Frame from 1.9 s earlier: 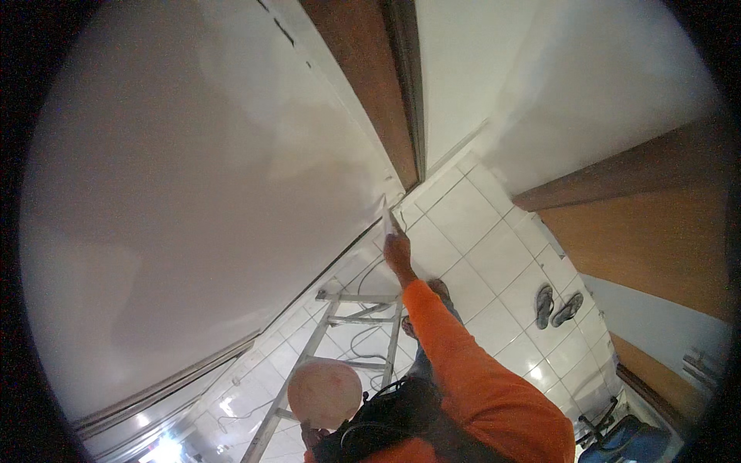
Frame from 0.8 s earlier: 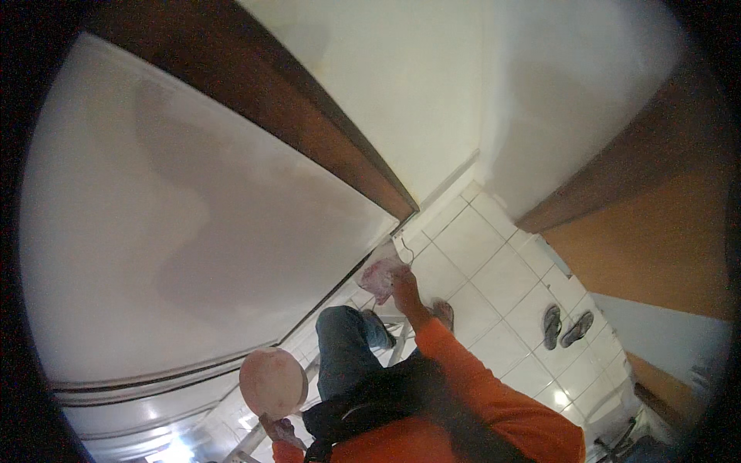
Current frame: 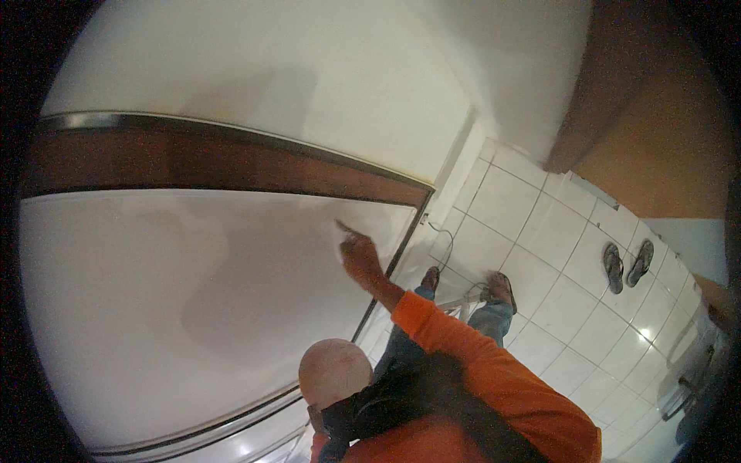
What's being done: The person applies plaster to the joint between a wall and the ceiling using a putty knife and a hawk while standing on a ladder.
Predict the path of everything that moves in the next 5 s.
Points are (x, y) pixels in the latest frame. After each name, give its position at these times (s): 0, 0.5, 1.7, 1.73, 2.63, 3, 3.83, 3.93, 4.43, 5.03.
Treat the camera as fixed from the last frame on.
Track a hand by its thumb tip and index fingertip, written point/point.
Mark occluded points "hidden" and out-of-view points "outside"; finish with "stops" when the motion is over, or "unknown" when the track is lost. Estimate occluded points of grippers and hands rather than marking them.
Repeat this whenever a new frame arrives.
round pink plaster container: (335, 372) (383, 302) (381, 317) (380, 318) (385, 313) (380, 317) (388, 318) (391, 316) (389, 314) (378, 323)
wide flat plaster scraper: (345, 234) (405, 236) (393, 229) (389, 228) (397, 232) (312, 234) (387, 231) (369, 230) (410, 263) (419, 220)
left hand: (316, 386)/(324, 386) (355, 324)/(357, 324) (358, 333)/(358, 329) (357, 334)/(358, 329) (360, 336)/(360, 332) (363, 338)/(364, 332) (361, 346)/(363, 336) (365, 345)/(367, 334) (365, 341)/(366, 332) (354, 348)/(354, 344)
right hand: (347, 244)/(336, 224) (410, 252)/(410, 237) (393, 254)/(396, 231) (389, 253)/(391, 230) (397, 233)/(397, 225) (323, 249)/(319, 223) (388, 235)/(393, 237) (374, 234)/(377, 234) (414, 270)/(414, 261) (403, 226)/(403, 218)

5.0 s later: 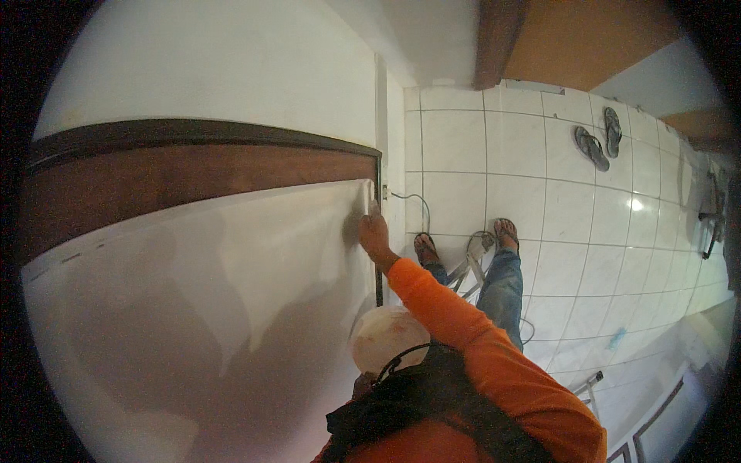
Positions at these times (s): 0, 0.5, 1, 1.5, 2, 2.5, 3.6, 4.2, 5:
wide flat plaster scraper: (372, 204) (367, 224) (380, 220) (382, 225) (366, 198) (382, 216) (358, 212) (391, 227) (349, 233)
right hand: (357, 219)/(353, 211) (373, 230)/(369, 219) (386, 220)/(384, 215) (385, 225)/(380, 223) (367, 229)/(358, 200) (390, 237)/(376, 217) (364, 243)/(354, 211) (390, 248)/(385, 229) (364, 249)/(348, 235)

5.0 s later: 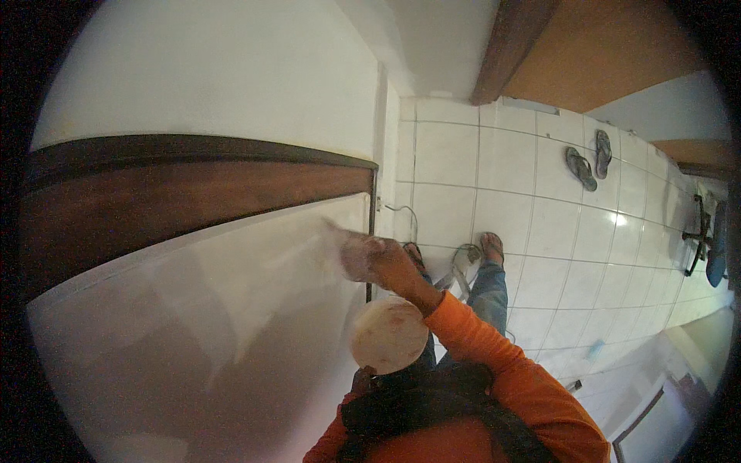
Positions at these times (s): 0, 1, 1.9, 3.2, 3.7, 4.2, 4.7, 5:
wide flat plaster scraper: (351, 249) (375, 243) (377, 237) (381, 228) (366, 221) (372, 233) (379, 235) (371, 229)
right hand: (365, 264)/(350, 250) (375, 252)/(372, 247) (382, 230)/(381, 226) (383, 217)/(387, 215) (360, 219)/(361, 206) (378, 222)/(376, 227) (384, 225)/(385, 229) (373, 219)/(370, 220)

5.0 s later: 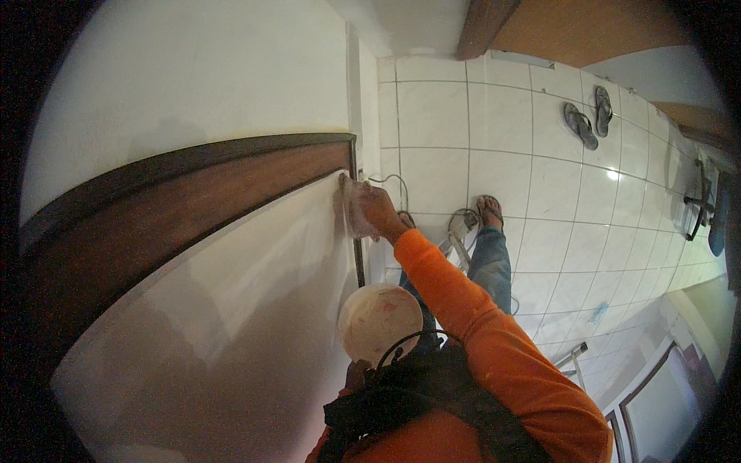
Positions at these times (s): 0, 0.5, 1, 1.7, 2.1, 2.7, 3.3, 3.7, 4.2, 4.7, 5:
wide flat plaster scraper: (355, 208) (367, 215) (339, 193) (354, 205) (361, 210) (360, 191) (363, 197) (344, 211) (356, 208) (340, 213) (358, 211)
right hand: (357, 197)/(354, 198) (370, 215)/(365, 209) (332, 198)/(335, 200) (354, 201)/(358, 197) (363, 204)/(363, 203) (366, 194)/(358, 184) (367, 200)/(358, 187) (343, 204)/(342, 198) (363, 227)/(353, 207) (358, 234)/(336, 215) (363, 208)/(358, 197)

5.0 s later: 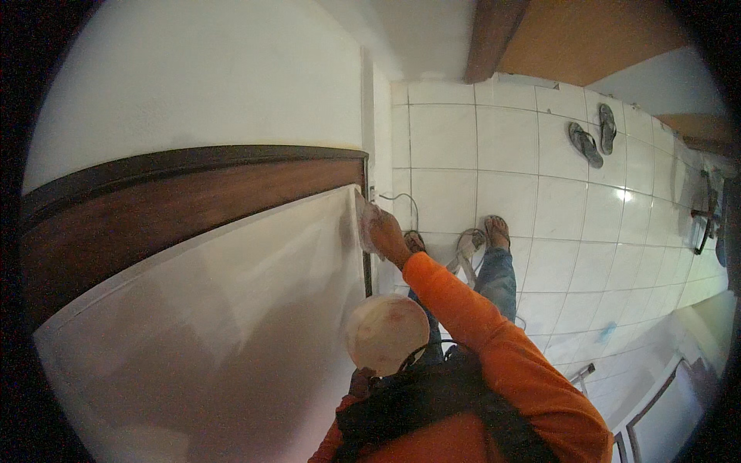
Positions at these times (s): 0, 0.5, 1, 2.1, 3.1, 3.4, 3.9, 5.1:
round pink plaster container: (387, 335) (390, 338) (390, 340) (387, 346) (398, 312) (398, 284) (311, 394) (332, 439)
wide flat plaster scraper: (366, 223) (365, 233) (352, 236) (359, 221) (375, 247) (440, 173) (268, 376) (388, 355)
left hand: (371, 368)/(373, 369) (374, 370)/(378, 371) (384, 383)/(378, 379) (380, 384)/(379, 385) (390, 325)/(395, 328) (408, 330)/(415, 325) (379, 427)/(345, 403) (370, 456)/(357, 441)
right hand: (371, 221)/(366, 209) (365, 235)/(362, 234) (365, 239)/(354, 231) (355, 221)/(358, 211) (394, 208)/(370, 224) (454, 155)/(435, 152) (293, 355)/(275, 363) (368, 372)/(349, 358)

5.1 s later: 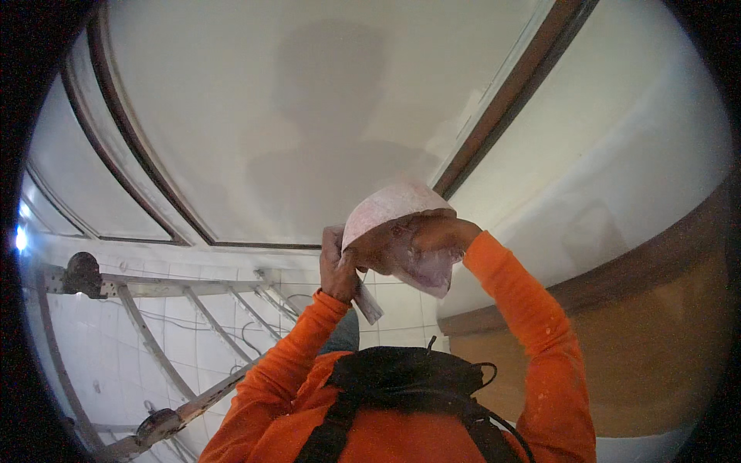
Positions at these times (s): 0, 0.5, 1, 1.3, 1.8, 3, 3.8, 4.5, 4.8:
round pink plaster container: (394, 222) (385, 196) (381, 204) (361, 190) (292, 215) (261, 226) (264, 219) (266, 226) (267, 229)
wide flat plaster scraper: (421, 262) (452, 226) (398, 250) (382, 251) (423, 170) (433, 145) (444, 143) (420, 183) (448, 125)
left hand: (355, 241)/(352, 233) (348, 229)/(341, 207) (336, 230)/(336, 216) (324, 219)/(325, 205) (258, 221)/(262, 223) (234, 237)/(241, 236) (227, 230)/(235, 231) (237, 234)/(244, 235) (243, 233)/(249, 235)
right hand: (416, 251)/(409, 241) (457, 222)/(452, 215) (393, 238)/(387, 229) (391, 237)/(391, 233) (408, 178)/(431, 161) (425, 139)/(445, 136) (421, 131)/(452, 123) (410, 183)/(431, 179) (443, 123)/(467, 120)

